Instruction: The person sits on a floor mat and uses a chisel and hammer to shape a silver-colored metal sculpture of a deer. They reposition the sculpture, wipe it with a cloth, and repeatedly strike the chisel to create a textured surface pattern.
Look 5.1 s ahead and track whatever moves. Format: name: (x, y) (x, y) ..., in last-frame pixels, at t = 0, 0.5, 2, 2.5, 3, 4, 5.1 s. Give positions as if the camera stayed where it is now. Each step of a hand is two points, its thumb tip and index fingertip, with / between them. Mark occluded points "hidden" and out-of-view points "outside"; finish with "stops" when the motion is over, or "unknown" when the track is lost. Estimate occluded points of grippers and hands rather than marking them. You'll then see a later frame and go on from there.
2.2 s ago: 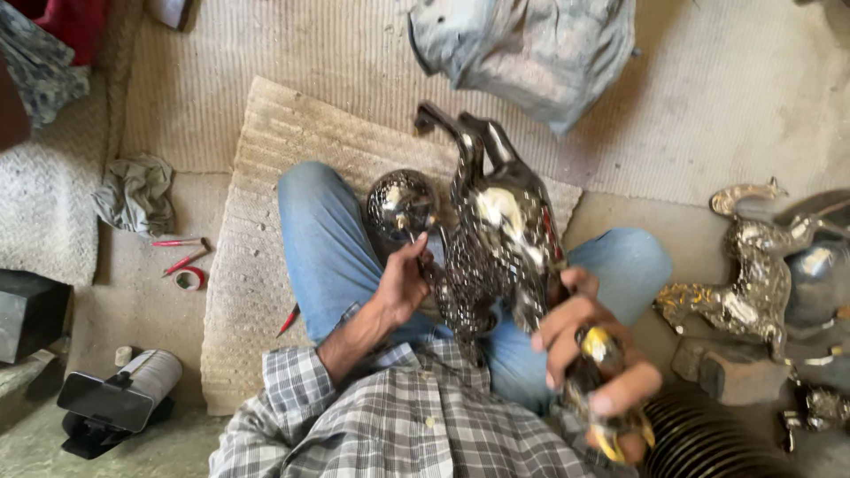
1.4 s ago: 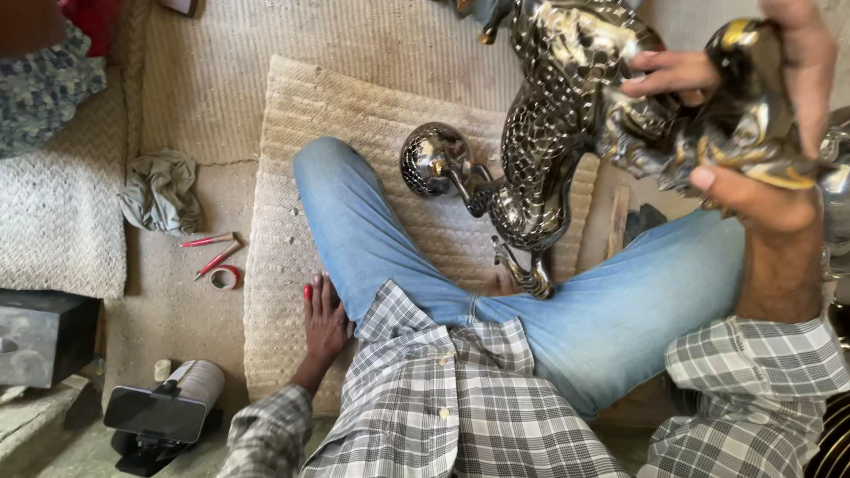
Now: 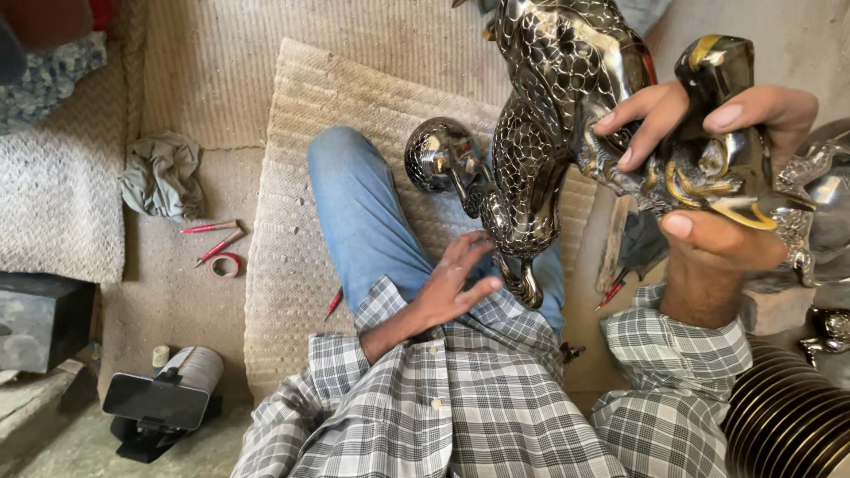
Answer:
dark patterned metal horse sculpture: (558, 100) (584, 118) hidden (764, 106) (706, 91) (701, 73) (701, 73)
cloth-padded wooden work board: (637, 13) (637, 13) (637, 13) (637, 13) (637, 13) (545, 24) (515, 101)
left hand: (501, 284)/(491, 244) (514, 299)/(496, 283) (506, 265)/(506, 248) (496, 229)/(494, 215) (444, 195)/(441, 180) outside/(396, 26) (388, 192)/(375, 188)
right hand: (680, 203)/(719, 118) (651, 218)/(707, 148) unknown

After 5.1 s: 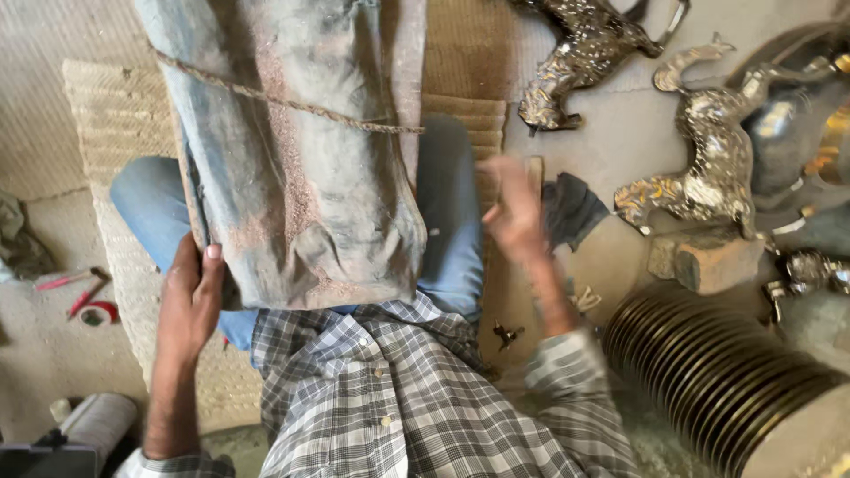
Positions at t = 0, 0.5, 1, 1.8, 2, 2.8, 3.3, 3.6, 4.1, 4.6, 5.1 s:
silver patterned metal horse sculpture: (719, 162) hidden hidden (491, 233) (215, 262) (237, 252) (313, 189) (306, 199) (290, 217) (268, 214) (249, 234)
cloth-padded wooden work board: (299, 133) (249, 171) stops
twisted rope loop: (286, 104) (286, 104) (305, 49) (280, 300) (220, 284) stops
dark gray wiping cloth: (571, 210) (571, 210) (571, 210) (571, 210) (571, 210) (571, 210) (571, 210) (573, 221) (565, 268) (427, 264) (448, 267)
left hand: (216, 245)/(215, 236) (235, 227)/(227, 190) (236, 102)/(239, 85) (371, 384)/(368, 336) (350, 419)/(367, 326) (347, 347)/(364, 324) (295, 356)/(297, 329) (279, 346)/(275, 319) (245, 343)/(286, 309) (282, 328)/(319, 318) (290, 322)/(325, 310)

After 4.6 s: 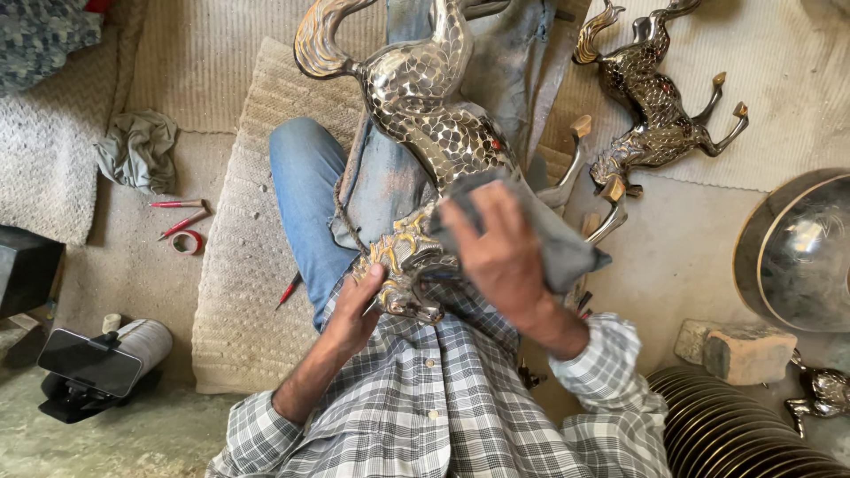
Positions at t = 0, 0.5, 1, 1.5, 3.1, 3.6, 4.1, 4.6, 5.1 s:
silver patterned metal horse sculpture: (458, 143) (468, 145) (476, 128) (478, 152) (473, 149) (477, 136) (471, 145) (475, 158) (481, 153)
dark gray wiping cloth: (538, 236) (559, 239) (519, 212) hidden outside outside (610, 11) (511, 93) (514, 85)
left hand: (375, 271)/(398, 278) (388, 265)/(410, 270) (403, 265)/(421, 267) (401, 268)/(423, 275) (395, 268)/(431, 276) (394, 261)/(440, 281) (390, 260)/(433, 281) (390, 256)/(435, 269) (407, 280)/(453, 280)
right hand: (447, 222)/(446, 205) (500, 240)/(505, 214) (450, 206)/(439, 161) unknown

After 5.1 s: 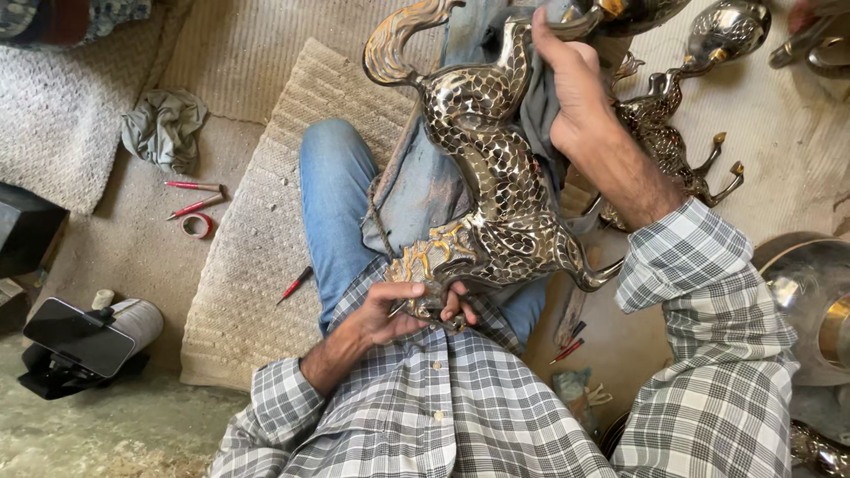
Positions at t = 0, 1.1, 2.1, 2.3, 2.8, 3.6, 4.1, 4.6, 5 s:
silver patterned metal horse sculpture: (502, 173) (660, 113) (496, 160) (497, 158) (505, 158) (495, 160) stops
twisted rope loop: (376, 219) (376, 219) (376, 219) (376, 219) (376, 219) (405, 336) (400, 280) (490, 110) (486, 147)
dark gray wiping cloth: (542, 113) hidden (725, 163) (589, 68) (474, 236) (560, 309) stops
left hand: (419, 286)/(462, 291) (526, 355)/(507, 259) (485, 315)/(450, 261) (491, 316)/(451, 262) (469, 325)/(442, 270) (399, 331)/(386, 334) (263, 192)/(265, 196) (364, 14)/(371, 7) (360, 173)/(374, 165)
right hand: (547, 23)/(530, 44) (720, 24)/(682, 48) (739, 169)/(755, 139) (572, 96)/(571, 72) (497, 286)/(486, 276) (448, 371)/(436, 350) (526, 336)/(528, 326) (573, 210)/(581, 202) (524, 222)/(512, 220)

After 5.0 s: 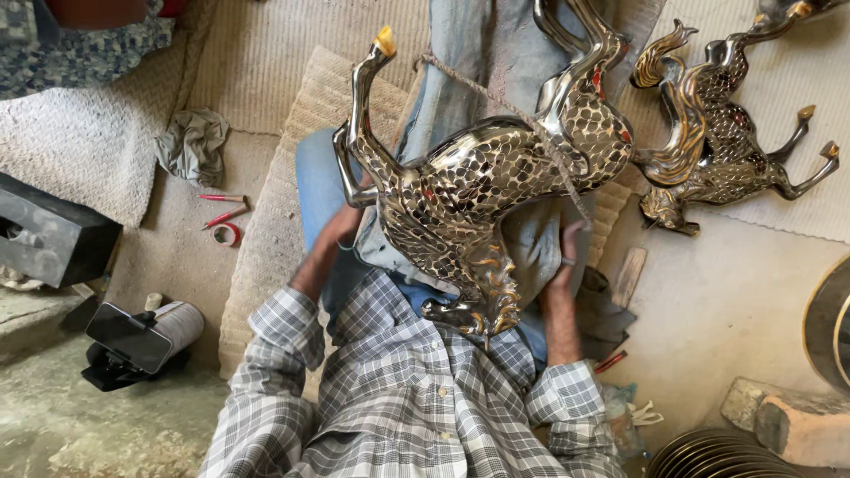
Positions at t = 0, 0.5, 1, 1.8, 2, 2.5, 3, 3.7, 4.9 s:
cloth-padded wooden work board: (489, 96) (476, 116) (493, 155) stops
red-taped chisel: (611, 360) (611, 360) (622, 360) (640, 359) (656, 369) (669, 372) (673, 370) (663, 361) (595, 378)
left hand: (380, 180)/(397, 169) (369, 203)/(378, 188) (324, 181)/(327, 169) (305, 279)/(304, 271) (332, 320)/(327, 309) (328, 324)/(319, 321) (326, 333)/(317, 324) (471, 351)/(471, 337) (551, 394)/(565, 362)
right hand: (557, 222)/(546, 220) (503, 254)/(501, 250) (630, 203)/(630, 201) (618, 357)/(632, 353) (635, 354)/(659, 350) (656, 366)/(659, 357) (656, 369)/(669, 356) (633, 357)/(664, 317) (596, 375)/(602, 363)

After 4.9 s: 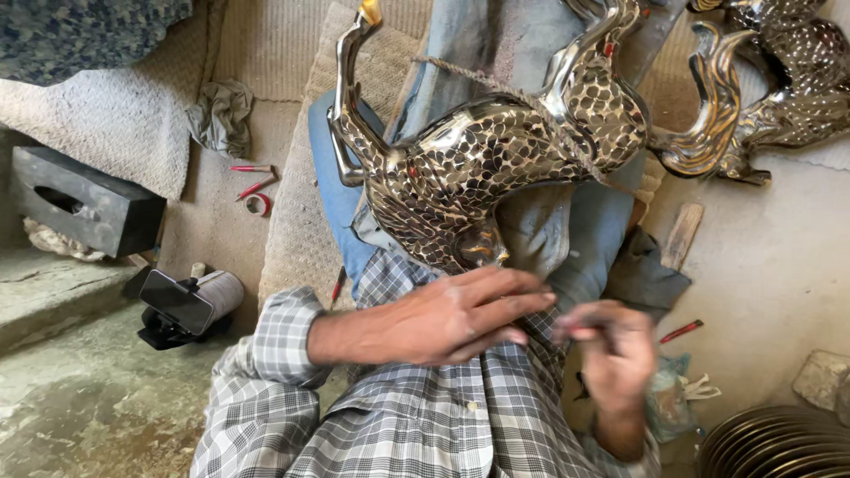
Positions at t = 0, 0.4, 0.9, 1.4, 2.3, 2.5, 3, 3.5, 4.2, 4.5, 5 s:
red-taped chisel: (568, 323) (490, 169) (576, 133) (590, 155) (607, 188) (610, 185) (615, 182) (616, 181) (616, 185) (617, 185) (626, 165)
dark wooden mallet block: hidden hidden hidden (686, 278) (744, 230) (705, 232) (779, 242) (722, 205) (762, 205) (770, 207) (792, 214)
left hand: (511, 336)/(530, 304) (490, 186)/(503, 172) (568, 158)/(593, 107) (571, 181)/(606, 130) (571, 190)/(624, 168) (575, 189)/(625, 166) (578, 187)/(631, 164) (575, 186)/(639, 159) (571, 191)/(634, 163) (577, 196)/(638, 162) (585, 188)/(636, 144)
right hand: (592, 326)/(601, 313) (622, 269)/(636, 260) (601, 279)/(612, 259) (640, 301)/(681, 275) (644, 293)/(731, 265) (662, 277)/(747, 251) (711, 251)/(763, 217) (696, 254)/(784, 221) (695, 253)/(787, 212) (704, 253)/(790, 208) (717, 255)/(781, 223)

